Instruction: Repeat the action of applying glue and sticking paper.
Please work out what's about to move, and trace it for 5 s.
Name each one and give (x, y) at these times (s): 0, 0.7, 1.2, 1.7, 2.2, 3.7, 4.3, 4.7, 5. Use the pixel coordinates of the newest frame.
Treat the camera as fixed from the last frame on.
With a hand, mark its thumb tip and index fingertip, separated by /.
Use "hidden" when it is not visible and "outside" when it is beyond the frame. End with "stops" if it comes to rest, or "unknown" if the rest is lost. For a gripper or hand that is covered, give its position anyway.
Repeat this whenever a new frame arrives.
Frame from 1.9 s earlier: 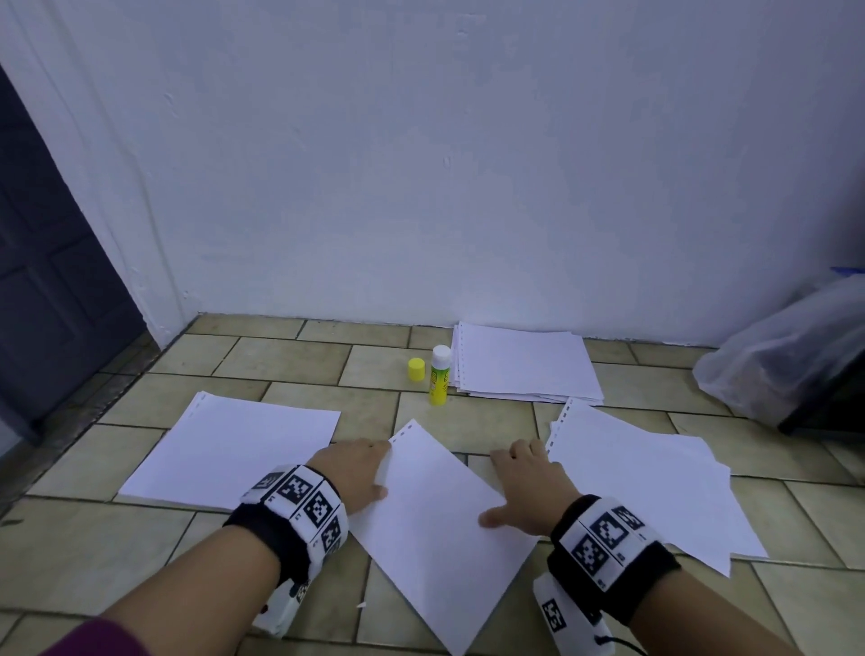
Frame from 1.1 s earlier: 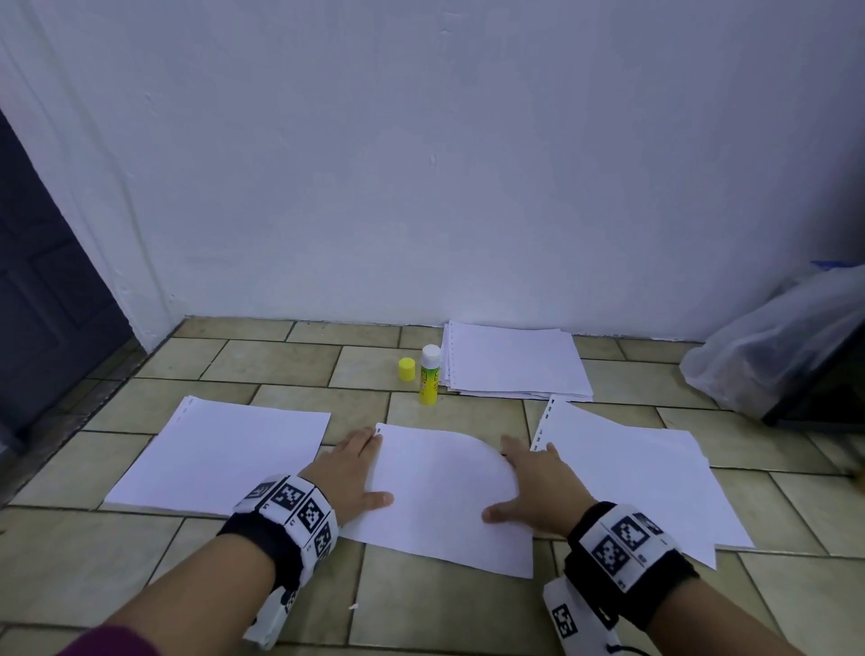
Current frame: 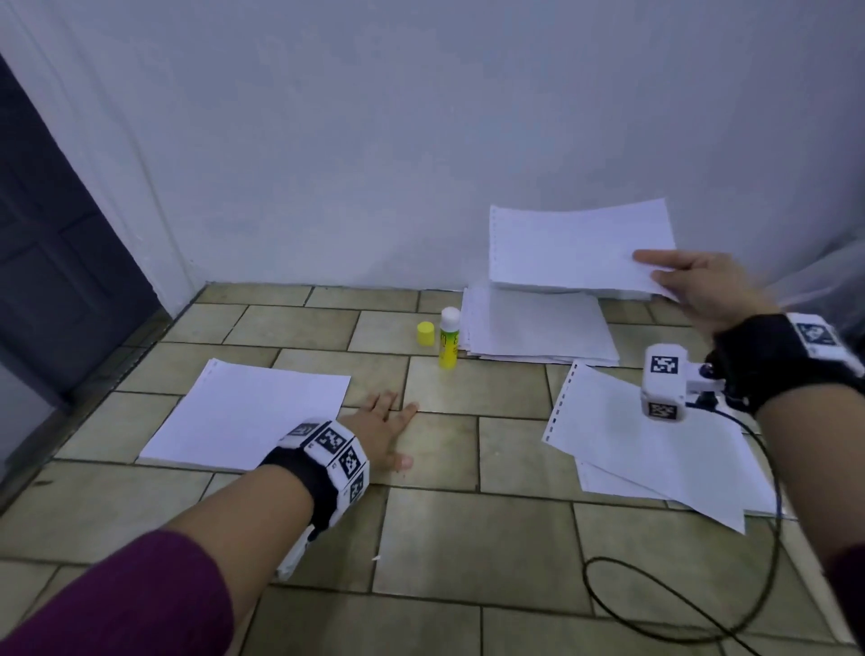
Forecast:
yellow glue stick: (449, 337) (449, 337) (449, 337) (449, 337) (449, 337) (448, 337) (512, 348) (492, 347) (498, 371)
glued white double sheet: (581, 250) (528, 307) stops
white perforated paper sheet: (250, 414) (250, 414) (250, 414) (250, 414) (249, 411) (431, 432) (446, 430) (437, 439) (443, 442)
white perforated paper sheet: (651, 442) (651, 442) (635, 425) (661, 433) (660, 434) (651, 377) stops
left hand: (407, 461)/(413, 401) (407, 458)/(413, 399) (407, 458)/(413, 401) (404, 440)/(396, 390) (328, 446)/(325, 386) (439, 471)/(463, 427) (476, 435)/(468, 410) (460, 447)/(464, 404) (455, 448)/(466, 402)
right hand: (653, 280)/(641, 252) (571, 332)/(572, 320) (550, 398)/(597, 405) (554, 440)/(587, 410) (568, 431)/(588, 400) (439, 347)/(450, 321) (504, 356)/(508, 335) (487, 357)/(488, 338) (498, 379)/(489, 359)

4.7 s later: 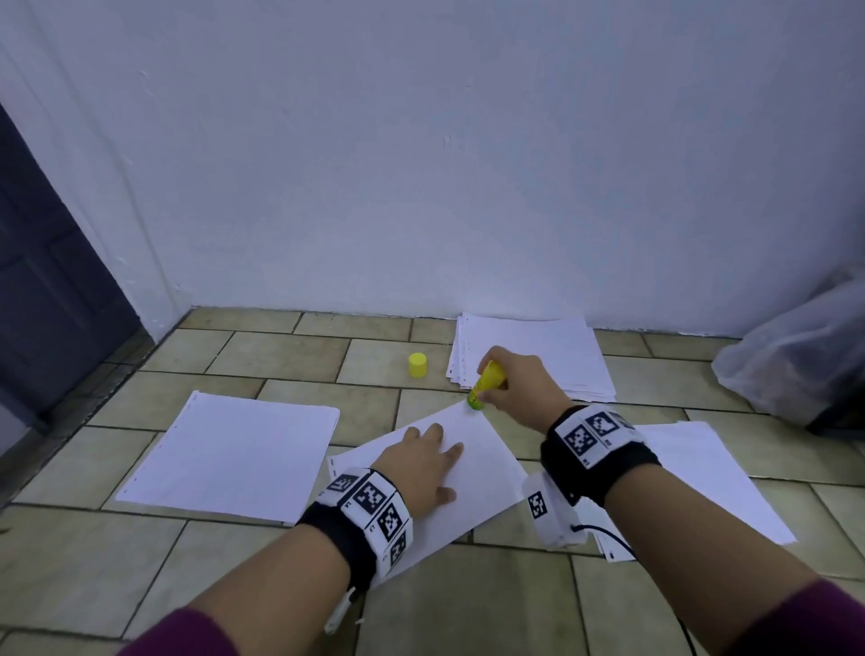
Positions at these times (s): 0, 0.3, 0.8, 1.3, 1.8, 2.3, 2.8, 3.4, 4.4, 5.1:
yellow glue stick: (487, 384) (493, 410) (533, 402) (459, 379) (480, 445) (522, 412) (498, 385) (522, 450) (438, 377) (537, 437)
white perforated paper sheet: (428, 482) (434, 485) (423, 507) (427, 491) (432, 492) (427, 488) (432, 487) (442, 487) (445, 475) (454, 475)
left hand: (453, 491)/(457, 442) (447, 491)/(459, 440) (446, 492)/(431, 437) (415, 502)/(418, 451) (414, 504)/(427, 442) (428, 503)/(426, 449) (429, 497)/(446, 452) (419, 497)/(444, 457) (419, 507)/(413, 444) (373, 460)/(418, 439)
right hand: (482, 394)/(482, 374) (493, 418)/(483, 396) (532, 408)/(529, 387) (457, 383)/(452, 370) (478, 447)/(464, 437) (521, 411)/(513, 399) (496, 388)/(491, 375) (516, 453)/(506, 444) (439, 382)/(433, 369) (534, 437)/(522, 426)

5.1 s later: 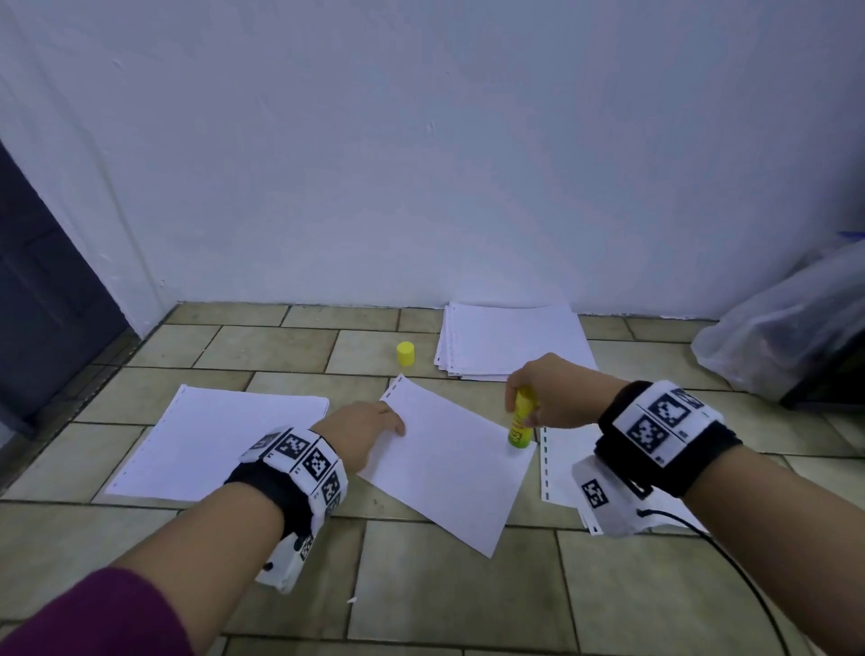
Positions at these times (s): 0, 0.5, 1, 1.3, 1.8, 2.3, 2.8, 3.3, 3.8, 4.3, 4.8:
yellow glue stick: (522, 418) (489, 327) (431, 359) stops
white perforated paper sheet: (443, 459) (439, 460) (436, 456) (435, 455) (442, 468) (439, 483) (401, 510) (398, 514) (394, 514) (386, 523) hidden
white perforated paper sheet: (574, 453) (574, 453) (574, 453) (574, 453) (639, 457) (476, 419) (459, 447) (459, 448) (458, 449) (453, 459) (452, 465)
left hand: (363, 447)/(407, 425) (385, 472)/(392, 417) (372, 469)/(383, 410) (372, 470)/(383, 410) (371, 492)/(386, 416) (382, 506)/(387, 426) (385, 503)/(386, 428) (385, 504)/(385, 424) (384, 505)/(384, 424) (379, 506)/(374, 415) (381, 506)/(373, 415)
right hand: (519, 418)/(508, 408) (499, 319)/(480, 332) (427, 375)/(436, 351) (449, 355)/(468, 346) (580, 479)/(603, 445) (481, 424)/(496, 413) (406, 452)/(431, 436) (409, 457)/(432, 440) (409, 463)/(435, 434) (405, 473)/(424, 450) (401, 484)/(426, 454)

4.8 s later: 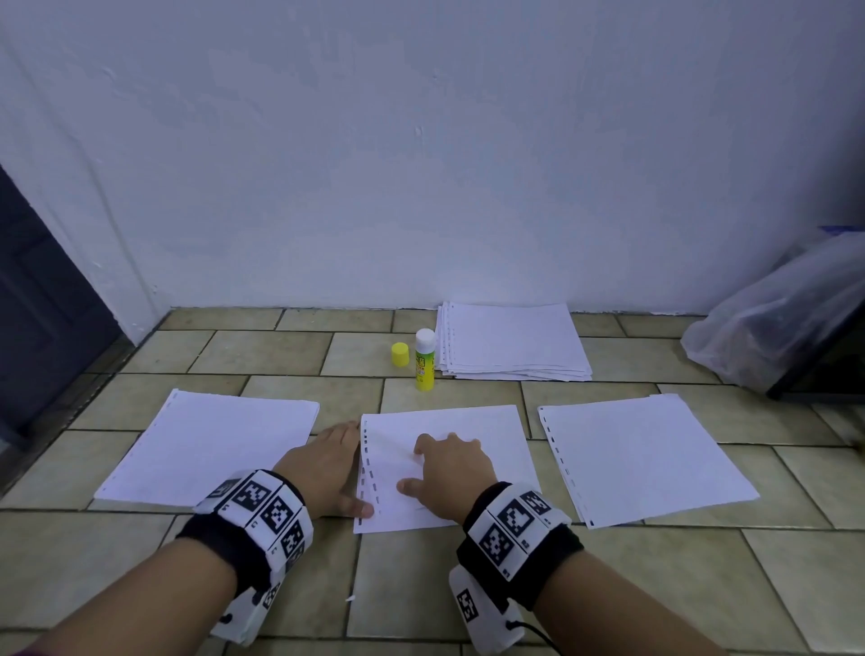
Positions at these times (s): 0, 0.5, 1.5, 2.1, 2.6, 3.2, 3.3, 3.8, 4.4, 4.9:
white perforated paper sheet: (447, 463) (446, 465) (436, 507) (444, 502) (446, 507) (460, 470) (460, 472) (447, 491) (435, 512) (442, 508)
left hand: (378, 506)/(368, 416) (379, 482)/(362, 434) (424, 485)/(414, 439) (405, 484)/(395, 417) (405, 477)/(388, 425) (385, 477)/(383, 435) (384, 476)/(382, 432) (408, 468)/(381, 442) (405, 512)/(396, 440) (405, 490)/(371, 463)
right hand: (398, 483)/(421, 453) (425, 469)/(424, 451) (463, 463)/(451, 430) (417, 481)/(398, 424) (445, 469)/(460, 426) (394, 467)/(391, 429) (412, 458)/(407, 426) (483, 466)/(487, 428) (444, 475)/(417, 433) (457, 526)/(485, 458)

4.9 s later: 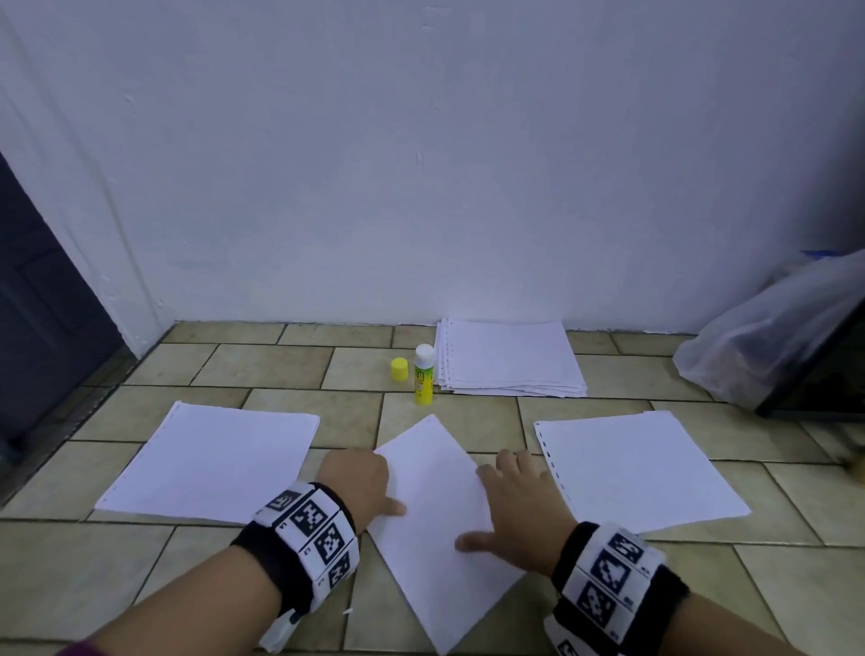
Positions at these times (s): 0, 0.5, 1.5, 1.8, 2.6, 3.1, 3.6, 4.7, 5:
yellow glue stick: (424, 375) (424, 375) (424, 375) (424, 375) (424, 375) (424, 375) (424, 375) (439, 366) (492, 373)
white perforated paper sheet: (439, 521) (438, 495) (521, 340) (512, 312) (502, 346) stops
white perforated paper sheet: (214, 460) (214, 460) (214, 460) (214, 460) (214, 460) (216, 459) (273, 433) (413, 471) (427, 462)
left hand: (403, 503)/(370, 476) (393, 512)/(371, 436) (388, 504)/(371, 440) (386, 505)/(368, 439) (387, 506)/(370, 440) (291, 490)/(258, 434) (305, 436)/(291, 434) (427, 509)/(435, 457) (442, 484)/(440, 447)
right hand: (454, 539)/(482, 471) (479, 518)/(501, 431) (606, 366)/(584, 337) (569, 333)/(551, 313) (572, 415)/(572, 363) (562, 508)/(559, 415) (559, 501)/(561, 438) (431, 378)/(434, 368) (482, 381)/(492, 359)

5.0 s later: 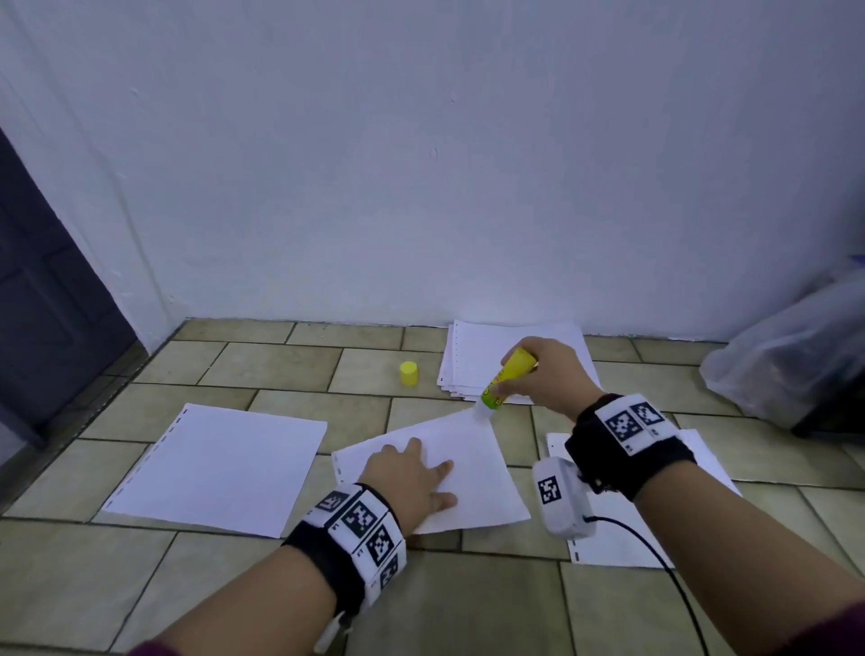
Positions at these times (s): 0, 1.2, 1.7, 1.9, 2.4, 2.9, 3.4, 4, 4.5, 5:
yellow glue stick: (504, 383) (528, 463) (500, 412) (464, 388) (477, 423) (537, 433) (502, 398) (499, 450) (511, 408) (441, 391)
white perforated paper sheet: (434, 475) (420, 499) (441, 504) (438, 498) (440, 499) (441, 508) (425, 495) (425, 495) (424, 506) (433, 502)
left hand: (449, 498)/(449, 457) (437, 514)/(441, 461) (431, 498)/(436, 448) (431, 495)/(432, 443) (427, 506)/(431, 451) (425, 506)/(422, 454) (421, 498)/(436, 456) (412, 505)/(436, 457) (422, 518)/(424, 465) (411, 509)/(425, 456)
right hand: (494, 391)/(505, 368) (522, 474)/(521, 451) (501, 405)/(510, 391) (457, 393)/(465, 379) (475, 428)/(466, 412) (531, 427)/(540, 422) (499, 398)/(505, 389) (494, 458)/(486, 438) (505, 404)/(513, 398) (436, 400)/(434, 383)

